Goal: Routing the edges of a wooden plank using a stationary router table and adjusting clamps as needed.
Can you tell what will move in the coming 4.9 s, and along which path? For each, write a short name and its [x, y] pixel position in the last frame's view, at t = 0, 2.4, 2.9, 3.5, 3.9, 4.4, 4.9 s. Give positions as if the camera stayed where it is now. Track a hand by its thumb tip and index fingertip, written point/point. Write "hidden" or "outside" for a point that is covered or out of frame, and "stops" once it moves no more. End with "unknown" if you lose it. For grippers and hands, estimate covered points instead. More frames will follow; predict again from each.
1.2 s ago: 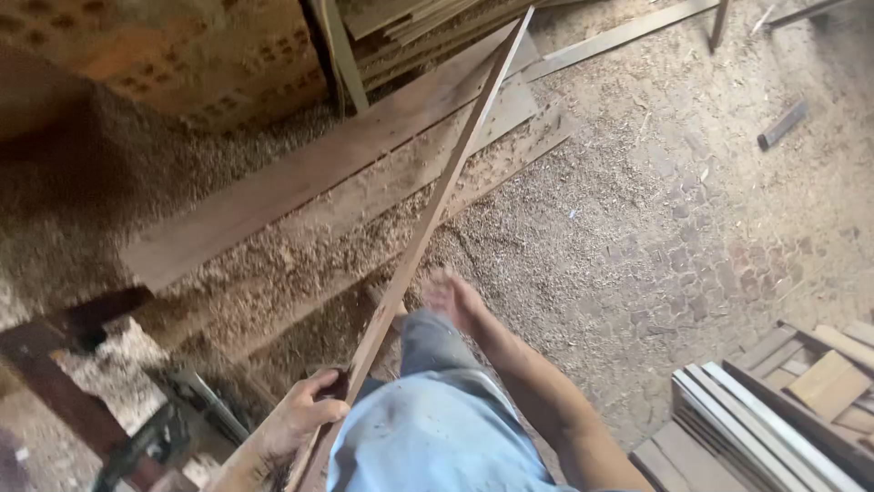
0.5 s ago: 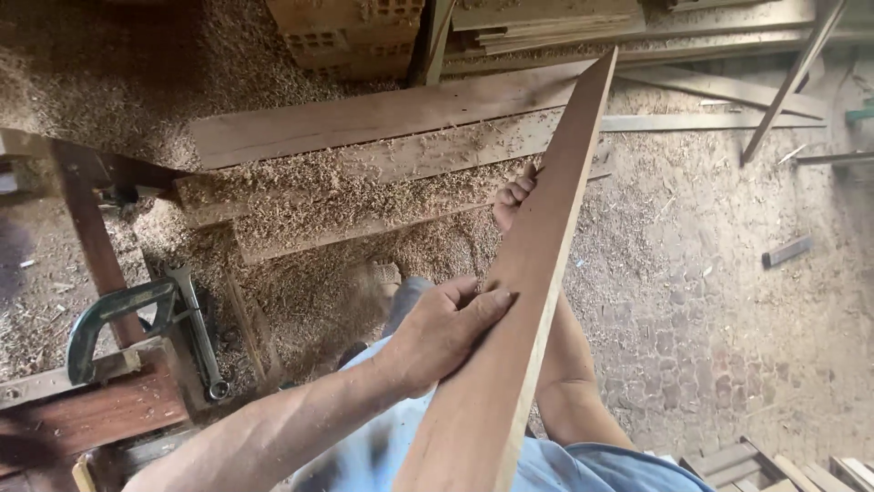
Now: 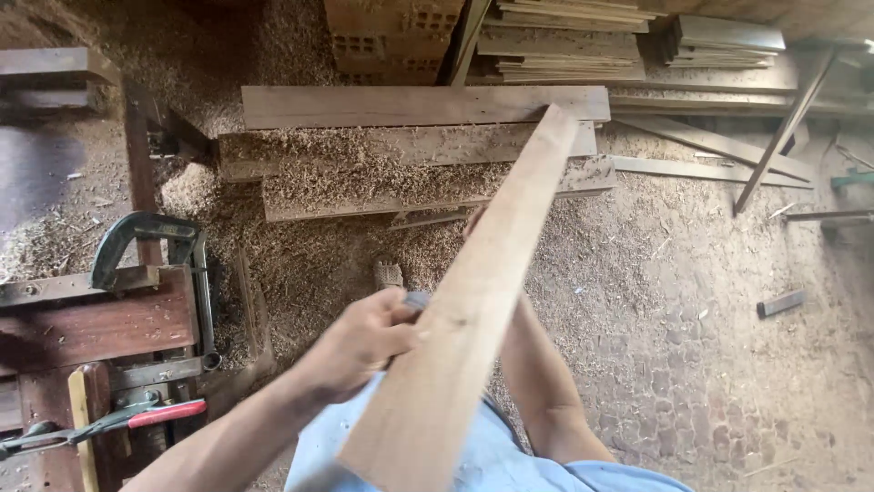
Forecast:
long wooden plank: [485, 273] [198, 273] [148, 276] [69, 322] [141, 368] [169, 355] [186, 333]
left hand: [420, 337]/[430, 324] outside outside outside outside outside unknown
right hand: [519, 198]/[500, 188] [230, 329]/[238, 318] [142, 248]/[135, 258] [103, 312]/[120, 323] [239, 327]/[244, 336] [153, 291]/[159, 317] [197, 306]/[209, 305]

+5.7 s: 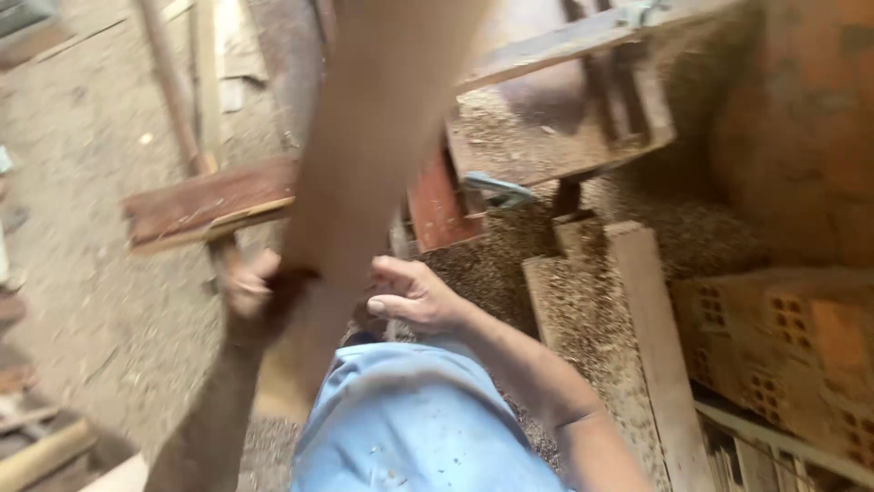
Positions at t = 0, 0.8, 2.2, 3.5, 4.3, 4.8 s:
long wooden plank: [369, 150] [155, 316] [137, 224] [206, 210] [67, 266] [55, 247]
red-handled toggle clamp: [347, 202] [347, 202] [336, 223] [330, 212] [347, 214] [344, 223]
left hand: [308, 282]/[313, 271] [233, 304]/[207, 310] [211, 187]/[198, 207] [141, 235]/[147, 252] outside outside
right hand: [368, 305]/[358, 284] [278, 305]/[311, 281] [334, 285]/[352, 268] [327, 258]/[352, 236] [346, 265]/[358, 279] [336, 268]/[354, 272]

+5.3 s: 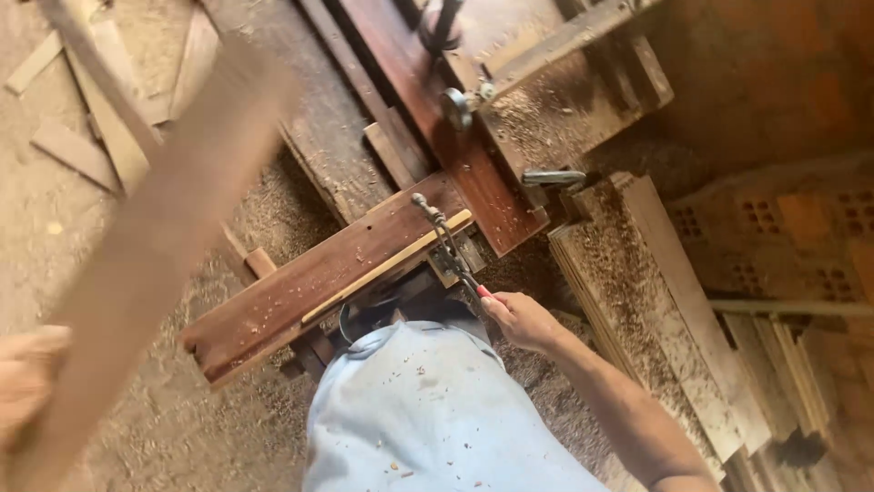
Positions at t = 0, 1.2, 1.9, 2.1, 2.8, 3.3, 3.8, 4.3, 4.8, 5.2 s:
long wooden plank: hidden [289, 290] [280, 267] [240, 233] [213, 169] [213, 150] [208, 132] [206, 125] [199, 117] [193, 110]
red-handled toggle clamp: [453, 254] [451, 256] [440, 245] [420, 206] [387, 157] [381, 145] [377, 132] [372, 128] [367, 121] [362, 117]
reddish wooden sliding carriage: [328, 276] [328, 276] [363, 260] [340, 222] [310, 172] [304, 160] [300, 148] [297, 143] [290, 138] [286, 134]
right hand: [484, 300]/[494, 321] [466, 307]/[474, 287] [417, 200]/[413, 156] [393, 163]/[391, 119] [364, 106]/[363, 67] [358, 93]/[359, 57] [351, 78]/[352, 42] [350, 77]/[353, 47] [346, 64]/[351, 38] [342, 57]/[347, 30]

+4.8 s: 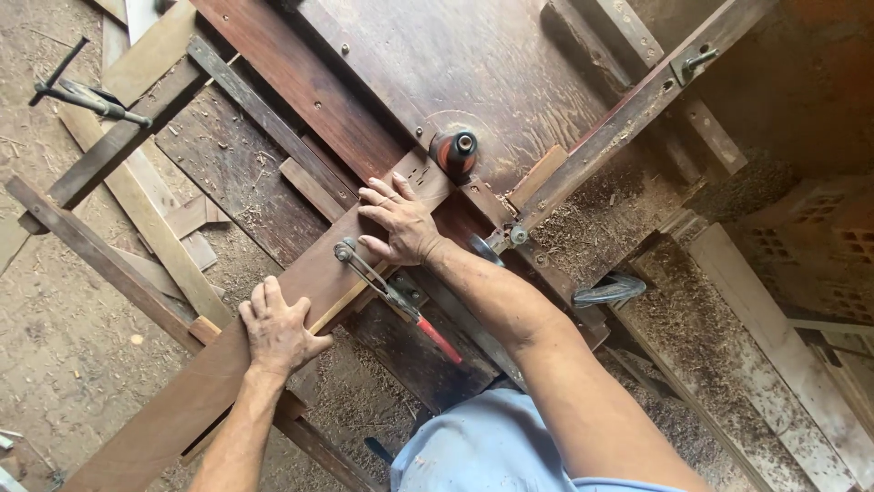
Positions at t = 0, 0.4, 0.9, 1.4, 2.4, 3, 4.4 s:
long wooden plank: [232, 355] [225, 349] [212, 336] [150, 307] [146, 423] outside [602, 383]
red-handled toggle clamp: [396, 298] [389, 293] [375, 280] [337, 224] [394, 290] [516, 405] [499, 394]
reddish wooden sliding carriage: [322, 320] [317, 314] [302, 304] [250, 277] [294, 316] [350, 449] [374, 444]
left hand: [329, 340]/[305, 310] [326, 337]/[299, 306] [311, 325]/[288, 289] [274, 276]/[238, 240] [190, 350]/[177, 373] outside [648, 452]/[652, 441]
right hand: [364, 240]/[363, 208] [358, 234]/[357, 200] [345, 221]/[344, 189] [343, 248]/[344, 233] [397, 329]/[379, 317] [510, 448]/[515, 419] [722, 472]/[708, 462]

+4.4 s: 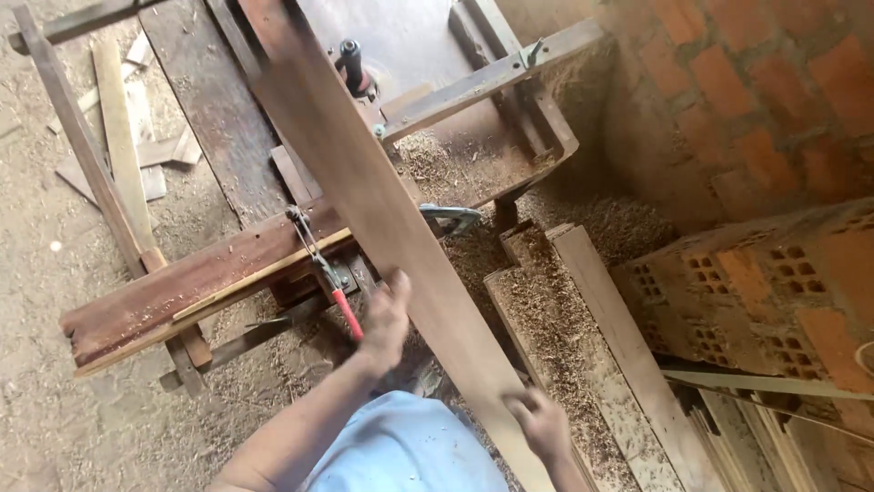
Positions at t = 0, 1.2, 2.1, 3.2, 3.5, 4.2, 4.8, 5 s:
long wooden plank: [403, 260] [418, 297] [406, 264] [366, 186] [347, 156] [363, 184] [344, 137] [332, 116]
left hand: [398, 276]/[415, 291] [339, 138]/[313, 150] [327, 102]/[302, 118] [289, 35]/[257, 35] [281, 12]/[250, 14] [337, 113]/[296, 127] [324, 80]/[287, 87] [314, 65]/[287, 75]
right hand: [510, 403]/[506, 404] [510, 425]/[519, 442] [487, 390]/[503, 418] [445, 312]/[465, 339] [430, 286]/[451, 314] [484, 407]/[503, 431] [459, 369]/[460, 410] [447, 350]/[447, 389]

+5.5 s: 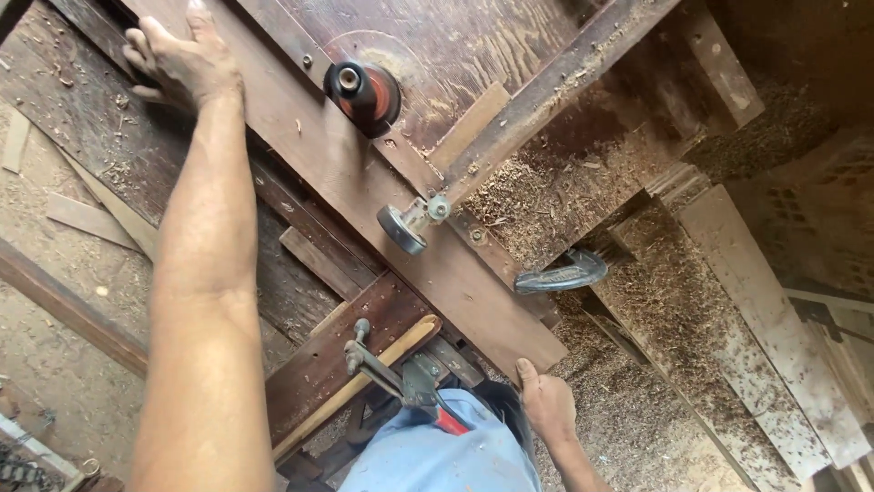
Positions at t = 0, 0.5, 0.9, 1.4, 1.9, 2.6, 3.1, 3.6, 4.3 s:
long wooden plank: [287, 116] [248, 87] [210, 55] [184, 34] [149, 13] [148, 8] [158, 5] [182, 14] outside
left hand: [195, 2]/[139, 15] [181, 3]/[124, 21] [334, 164]/[302, 191] [266, 95]/[248, 123] [326, 156]/[294, 185] [281, 100]/[249, 135] [240, 59]/[220, 99] [185, 11]/[181, 51] [206, 68]/[193, 82]
right hand: [522, 360]/[527, 402] [486, 331]/[487, 377] [490, 344]/[486, 374] [437, 296]/[437, 326] [410, 263]/[405, 290] [439, 312]/[448, 282] [455, 312]/[461, 278] stops

